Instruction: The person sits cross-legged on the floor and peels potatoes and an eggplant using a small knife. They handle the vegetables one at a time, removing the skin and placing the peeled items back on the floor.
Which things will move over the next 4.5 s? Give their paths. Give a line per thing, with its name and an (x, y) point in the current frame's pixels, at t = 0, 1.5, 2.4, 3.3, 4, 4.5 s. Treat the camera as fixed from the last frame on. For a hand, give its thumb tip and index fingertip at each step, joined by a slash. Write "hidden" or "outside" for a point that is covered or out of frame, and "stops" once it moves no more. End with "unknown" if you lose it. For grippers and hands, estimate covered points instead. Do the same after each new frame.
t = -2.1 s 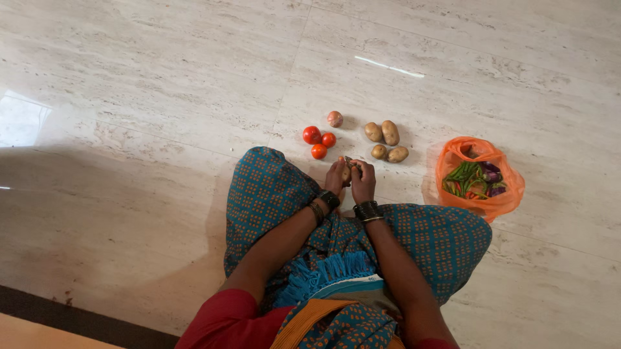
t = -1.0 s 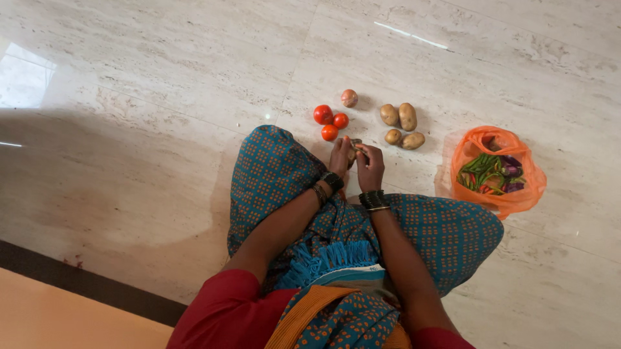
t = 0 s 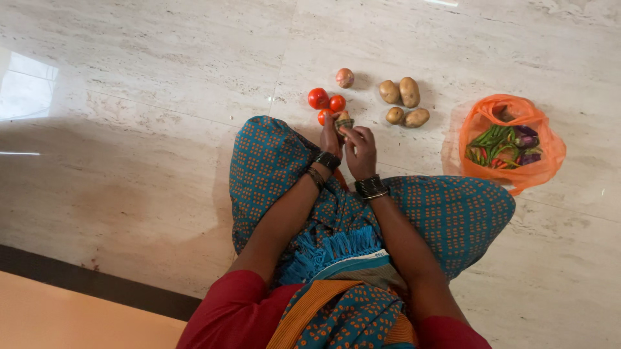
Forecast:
brown potato: (343, 120) (352, 134) (334, 127) (343, 135) stops
small dark green scraper: (344, 123) (360, 119) (338, 129) (348, 124) (348, 119) (354, 121)
left hand: (325, 115)/(342, 114) (340, 117)/(355, 121) (318, 113)/(334, 115) (323, 116)/(338, 119) (324, 116)/(339, 119) (325, 117)/(348, 121)
right hand: (348, 139)/(344, 129) (363, 132)/(360, 119) (339, 149)/(333, 133) (351, 135)/(350, 120) (351, 138)/(348, 120) (357, 137)/(355, 119)

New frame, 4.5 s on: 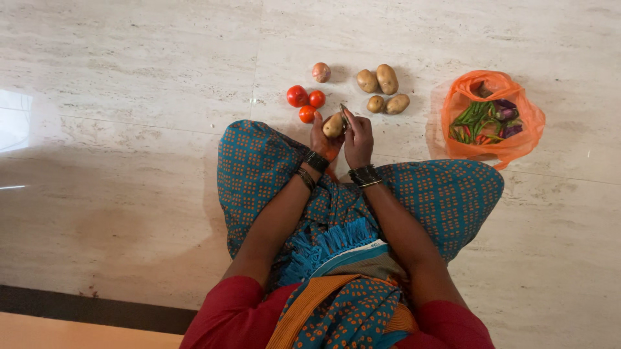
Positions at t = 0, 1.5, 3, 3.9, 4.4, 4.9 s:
brown potato: (334, 125) (423, 78) (430, 80) stops
orange-red tomato: hidden hidden hidden (393, 101) (347, 120) (341, 119)
small dark green scraper: (343, 113) (424, 74) hidden hidden (352, 109) (343, 106)
left hand: (315, 112)/(338, 113) (344, 113)/(351, 111) (344, 122)/(347, 121) (348, 113)/(355, 111) (337, 112)/(350, 112) (332, 111)/(347, 111)
right hand: (348, 129)/(344, 111) (414, 79)/(429, 77) (459, 84)/(486, 62) (383, 105)/(391, 95) (348, 127)/(355, 102) (343, 121)/(347, 105)

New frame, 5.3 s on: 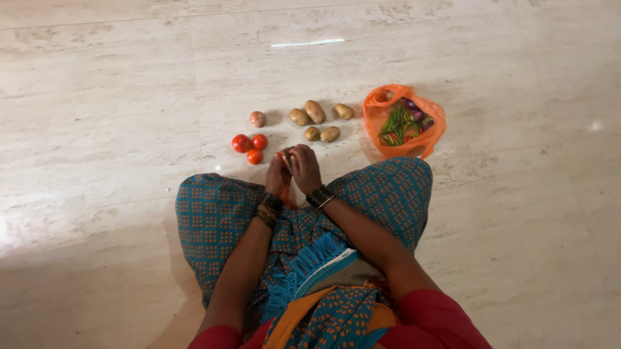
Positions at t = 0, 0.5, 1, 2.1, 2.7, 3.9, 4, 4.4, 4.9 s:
orange-red tomato: (285, 159) (292, 158) (291, 154) (298, 150) (296, 150) (290, 152) (284, 153) (288, 160) (285, 160)
small dark green scraper: (287, 153) (287, 151) (291, 150) (302, 141) (302, 142) (289, 146) (288, 149) (285, 152) (282, 155)
left hand: (275, 157)/(286, 153) (289, 156)/(297, 150) (292, 156)/(294, 148) (299, 156)/(290, 142) (297, 157)/(292, 146) (280, 153)/(288, 145) (273, 153)/(291, 148) (285, 159)/(300, 154) (279, 158)/(293, 154)
right hand: (293, 156)/(293, 151) (294, 155)/(289, 147) (297, 154)/(292, 144) (305, 146)/(299, 137) (307, 145)/(297, 137) (297, 153)/(291, 141) (289, 157)/(287, 142) (287, 158)/(282, 151) (286, 159)/(280, 150)

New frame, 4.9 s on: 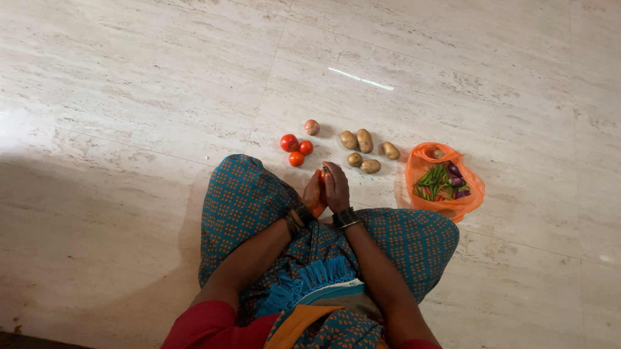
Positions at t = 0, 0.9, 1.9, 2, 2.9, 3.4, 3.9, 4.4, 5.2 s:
orange-red tomato: (323, 175) (327, 171) (330, 175) (330, 174) (331, 174) (338, 181) (334, 177) stops
small dark green scraper: (326, 170) (334, 167) (336, 168) (334, 166) (338, 167) stops
left hand: (316, 172)/(330, 173) (318, 167)/(331, 171) (327, 174)/(326, 173) (324, 172)/(325, 174) (323, 173)/(327, 174) (333, 182)/(333, 176) stops
right hand: (329, 174)/(325, 165) (341, 170)/(333, 164) (344, 169)/(332, 163) (341, 171)/(333, 162) (344, 171)/(336, 163) (348, 171)/(335, 168) (342, 173)/(334, 167) stops

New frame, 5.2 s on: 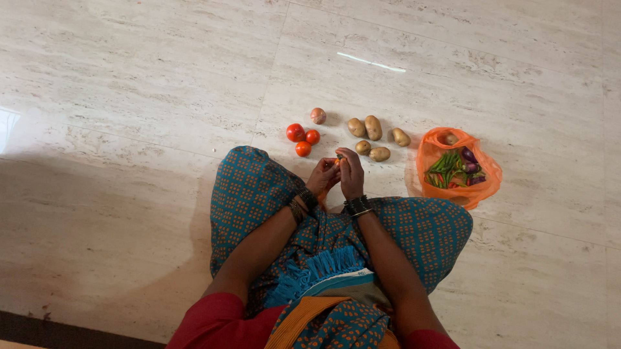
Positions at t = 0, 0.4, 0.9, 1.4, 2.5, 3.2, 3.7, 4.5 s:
small dark green scraper: (340, 156) (349, 153) (350, 153) (332, 158) (349, 151) (347, 150) (352, 150) (341, 152)
left hand: (336, 163)/(335, 161) (339, 165)/(339, 158) (342, 170)/(344, 154) (333, 161)/(338, 160) (334, 162)/(339, 157) (335, 162)/(338, 155) (338, 163)/(341, 154) (325, 153)/(335, 155)
right hand: (345, 160)/(339, 152) (355, 153)/(343, 150) (356, 155)/(346, 149) (339, 162)/(334, 153) (355, 152)/(343, 146) (351, 153)/(343, 145) (359, 152)/(346, 145) (343, 157)/(342, 145)

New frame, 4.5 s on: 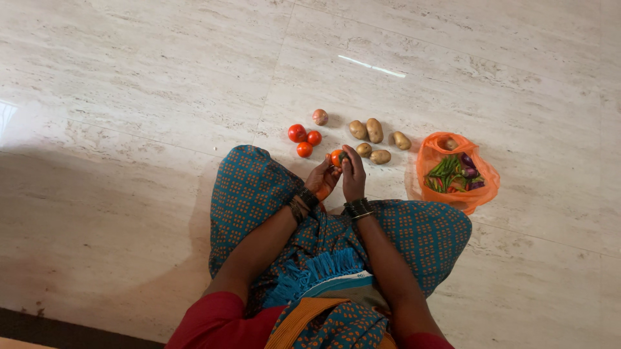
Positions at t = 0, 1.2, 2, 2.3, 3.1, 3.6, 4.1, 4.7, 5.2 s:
left hand: (327, 156)/(336, 158) (327, 155)/(341, 161) (339, 164)/(343, 156) stops
right hand: (345, 160)/(345, 148) (353, 160)/(351, 155) (358, 155)/(351, 154) (356, 158)/(353, 152) (355, 158)/(352, 154) (353, 159)/(349, 155) (351, 161)/(347, 154) (346, 163)/(343, 155) (346, 164)/(342, 157)

